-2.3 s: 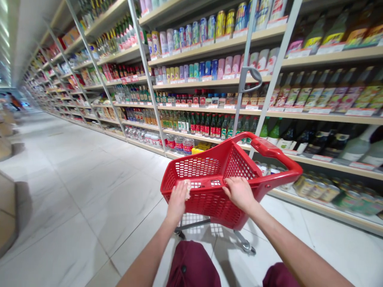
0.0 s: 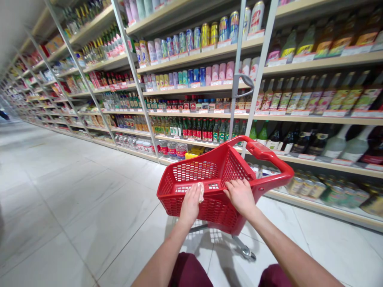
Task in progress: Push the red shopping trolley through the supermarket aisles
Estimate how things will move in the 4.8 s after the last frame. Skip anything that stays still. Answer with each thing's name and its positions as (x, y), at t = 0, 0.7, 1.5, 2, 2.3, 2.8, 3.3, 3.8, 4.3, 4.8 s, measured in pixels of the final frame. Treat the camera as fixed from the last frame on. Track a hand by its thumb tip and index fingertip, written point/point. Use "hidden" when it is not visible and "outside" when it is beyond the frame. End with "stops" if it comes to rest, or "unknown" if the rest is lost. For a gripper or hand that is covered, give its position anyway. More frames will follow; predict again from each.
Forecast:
crumpled white cloth: (200, 191) (180, 194) (176, 195) (203, 194) (176, 195) (185, 194) (207, 189) (231, 183) (246, 177) (242, 181)
left hand: (189, 199)/(196, 187) (175, 201)/(179, 187) (173, 201)/(176, 189) (191, 202)/(198, 188) (173, 202)/(177, 190) (180, 202)/(184, 187) (196, 210)/(196, 190) (202, 207)/(202, 192) stops
right hand: (225, 188)/(226, 184) (226, 190)/(227, 185) (228, 190)/(229, 185) (229, 191)/(230, 186) (229, 192)/(230, 187) (230, 191)/(231, 187) (200, 203)/(198, 194) (229, 193)/(224, 188) (245, 185)/(240, 182) (245, 186)/(238, 183)

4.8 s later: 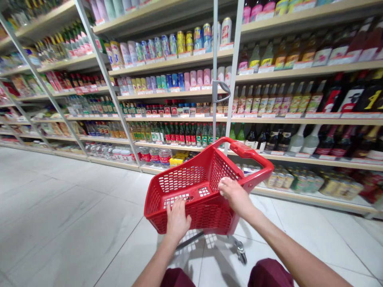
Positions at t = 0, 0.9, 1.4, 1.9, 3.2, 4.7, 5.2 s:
red shopping trolley: (202, 191) (203, 191) (204, 190) (205, 191) (224, 195) (326, 212) (345, 224)
crumpled white cloth: (223, 184) (234, 180) (257, 167) (262, 167) (270, 186) outside outside
left hand: (185, 215)/(186, 201) (187, 214)/(188, 200) (186, 215)/(187, 201) (188, 216)/(189, 201) (205, 222)/(210, 209) (267, 215)/(273, 207) (302, 228)/(310, 219)
right hand: (226, 189)/(221, 186) (246, 181)/(237, 178) (259, 177)/(252, 170) (260, 178)/(253, 171) (286, 196)/(273, 186) outside outside

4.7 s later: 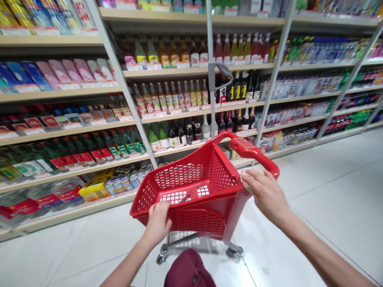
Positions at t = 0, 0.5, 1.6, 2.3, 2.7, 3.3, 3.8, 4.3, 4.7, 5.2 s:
red shopping trolley: (197, 193) (206, 199) (303, 274) (279, 270) (272, 269) (274, 269) (259, 270) (258, 249) (259, 255) (262, 262)
crumpled white cloth: (247, 182) (269, 190) (364, 274) outside (374, 280) outside outside outside outside outside
left hand: (164, 220)/(171, 206) (191, 214)/(197, 201) (246, 258)/(257, 234) (228, 254)/(238, 231) (224, 254)/(235, 231) (218, 247)/(230, 228) (208, 237)/(216, 214) (211, 238)/(218, 213) (211, 239)/(219, 214) outside
right hand: (247, 182)/(240, 176) (277, 206)/(265, 193) outside/(342, 262) outside outside/(382, 281) outside/(360, 270) outside outside outside outside

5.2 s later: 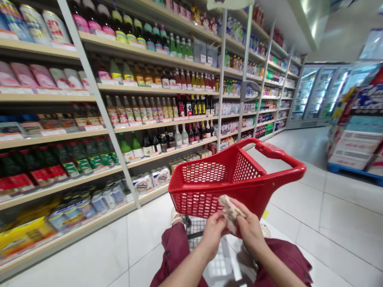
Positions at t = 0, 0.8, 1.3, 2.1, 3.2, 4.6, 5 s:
crumpled white cloth: (230, 212) (228, 213) (243, 183) (214, 202) (193, 211) (225, 204) (238, 199)
left hand: (232, 219)/(231, 215) (231, 218)/(226, 215) (209, 201)/(213, 184) (185, 201)/(192, 186) (168, 202)/(174, 187) (204, 201)/(211, 187) (214, 202)/(222, 186)
right hand: (237, 216)/(228, 199) (233, 231)/(229, 209) (250, 201)/(239, 194) (215, 214)/(208, 211) (191, 217)/(186, 213) (227, 212)/(219, 206) (243, 212)/(233, 204)

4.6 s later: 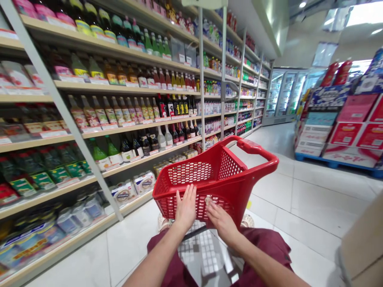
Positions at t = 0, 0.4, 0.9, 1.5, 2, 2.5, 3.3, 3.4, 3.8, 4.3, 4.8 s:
crumpled white cloth: (209, 202) (220, 196) (234, 174) (253, 175) (267, 156) (236, 169) (266, 156) (238, 168) (245, 166) (251, 163) (224, 177)
left hand: (188, 202)/(195, 187) (198, 201)/(205, 184) (203, 201)/(208, 183) (194, 203)/(200, 184) (194, 203)/(200, 184) (193, 205)/(200, 185) (197, 206)/(202, 185) (197, 206)/(203, 186) (200, 206)/(206, 186) unknown
right hand: (211, 210)/(203, 205) (225, 207)/(216, 201) (239, 198)/(229, 191) (260, 192)/(249, 183) (268, 170)/(258, 162) (247, 176)/(236, 172) (265, 166)/(255, 163) (250, 176)/(240, 172) (251, 172)/(244, 168) (250, 174)/(242, 166) (236, 183)/(224, 178)

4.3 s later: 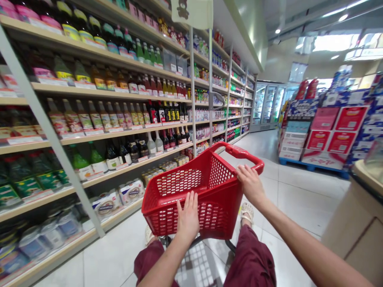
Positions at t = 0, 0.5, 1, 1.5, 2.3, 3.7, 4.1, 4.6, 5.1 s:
crumpled white cloth: (239, 171) (214, 186) (226, 181) hidden hidden hidden hidden (156, 217) (155, 221)
right hand: (238, 181)/(231, 174) (225, 191)/(214, 186) (225, 189)/(217, 182) (213, 195)/(204, 188) (204, 200)/(196, 193) (192, 203)/(184, 195) (188, 211)/(180, 191) (201, 206)/(193, 196) (202, 200)/(197, 191)

